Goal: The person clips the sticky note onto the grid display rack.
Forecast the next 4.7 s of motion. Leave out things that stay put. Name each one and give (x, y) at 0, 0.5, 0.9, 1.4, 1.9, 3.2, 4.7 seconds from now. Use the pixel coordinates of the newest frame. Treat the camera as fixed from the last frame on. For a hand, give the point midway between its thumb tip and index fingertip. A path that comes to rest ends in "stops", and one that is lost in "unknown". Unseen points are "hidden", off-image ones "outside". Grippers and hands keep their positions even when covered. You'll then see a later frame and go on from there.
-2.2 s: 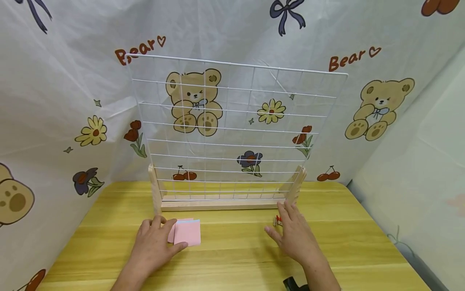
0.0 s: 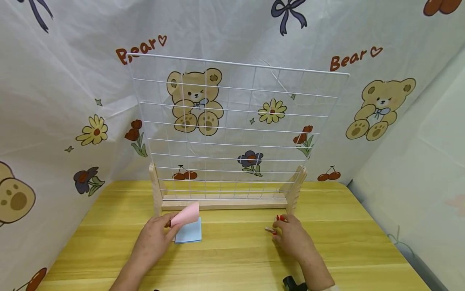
pink sticky note: (186, 215) (181, 210) (178, 206) (175, 205) (177, 206) (192, 178) (197, 180)
wooden clip with red heart: (271, 231) (270, 234) (269, 230) (266, 227) (267, 228) (266, 220) (252, 220)
left hand: (182, 221) (173, 210) (174, 214) (170, 209) (172, 209) (187, 185) (190, 185)
right hand: (277, 236) (276, 239) (275, 235) (270, 231) (269, 233) (268, 219) (256, 222)

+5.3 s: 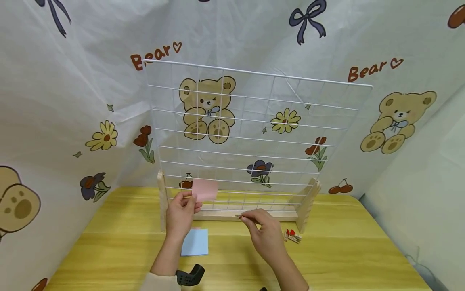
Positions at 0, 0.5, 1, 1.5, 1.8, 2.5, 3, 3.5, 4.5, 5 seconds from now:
wooden clip with red heart: (240, 217) (218, 186) (208, 180) (207, 179) stops
left hand: (197, 194) (197, 195) (198, 194) (198, 194) (198, 194) (193, 193) (196, 195) (202, 199) (209, 214) (207, 225)
right hand: (244, 219) (220, 188) (210, 179) (209, 180) (210, 177) (219, 184) (228, 202) (237, 218) (261, 223) (277, 226)

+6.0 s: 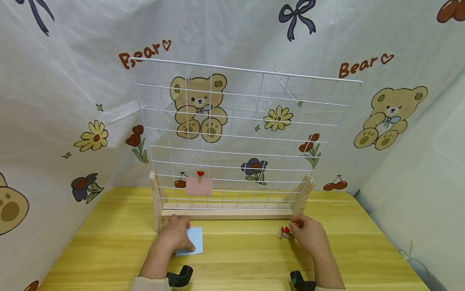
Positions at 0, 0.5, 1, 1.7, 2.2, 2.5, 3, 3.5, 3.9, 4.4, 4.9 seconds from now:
blue sticky note: (193, 240) (192, 243) (192, 240) (193, 235) (190, 231) (192, 227) (198, 223) (211, 212) (215, 204) (233, 206) (240, 205)
left hand: (195, 242) (192, 234) (190, 228) (191, 225) (186, 220) (189, 217) (193, 213) (201, 208) (207, 207) (223, 210) (231, 211)
right hand: (295, 226) (297, 225) (297, 226) (296, 229) (293, 230) (291, 232) (289, 236) (290, 228) (289, 226) (285, 229) (283, 229)

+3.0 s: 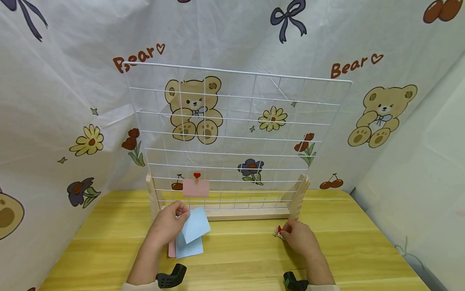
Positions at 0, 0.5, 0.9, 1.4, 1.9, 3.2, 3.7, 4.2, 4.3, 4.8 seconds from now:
blue sticky note: (195, 225) (208, 213) (212, 205) (229, 206) (237, 205) (229, 201) stops
wooden clip with red heart: (280, 230) (280, 228) (280, 227) (279, 226) (279, 225) (236, 192) (231, 192) stops
left hand: (190, 214) (198, 210) (204, 208) (220, 210) (228, 212) (222, 207) stops
right hand: (286, 235) (287, 227) (285, 225) (282, 228) (280, 228) (239, 194) (234, 193) (237, 189) (238, 189) (251, 197)

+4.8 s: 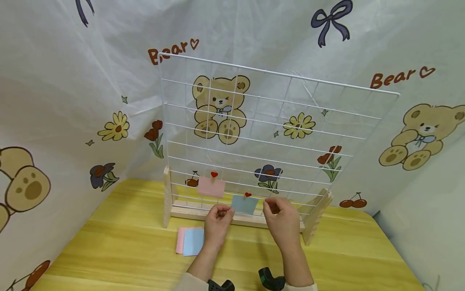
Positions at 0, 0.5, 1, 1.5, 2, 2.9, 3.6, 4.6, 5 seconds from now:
blue sticky note: (194, 242) (194, 242) (194, 242) (194, 242) (194, 242) (195, 230) (197, 232) (203, 222) (211, 227)
left hand: (235, 210) (250, 223) (226, 237) (198, 240) (195, 242) (200, 226) (191, 223) (201, 217) (206, 223)
right hand: (268, 205) (268, 238) (286, 242) (297, 243) (303, 244) (293, 247) (291, 238) stops

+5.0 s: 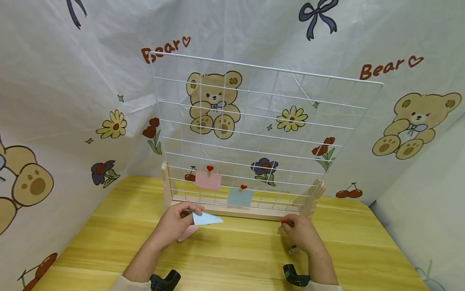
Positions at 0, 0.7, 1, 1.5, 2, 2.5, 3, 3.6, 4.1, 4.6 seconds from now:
blue sticky note: (206, 218) (195, 177) (190, 163) (191, 158) (192, 156) (195, 156) (192, 155) stops
wooden clip with red heart: (282, 225) (279, 227) (278, 226) (275, 228) (271, 228) (271, 228) (262, 224) (240, 201) (211, 158) (195, 141)
left hand: (203, 215) (188, 183) (183, 171) (185, 166) stops
right hand: (285, 225) (283, 226) (283, 226) (280, 227) (275, 229) (275, 229) (267, 224) (247, 202) (217, 158) (200, 140)

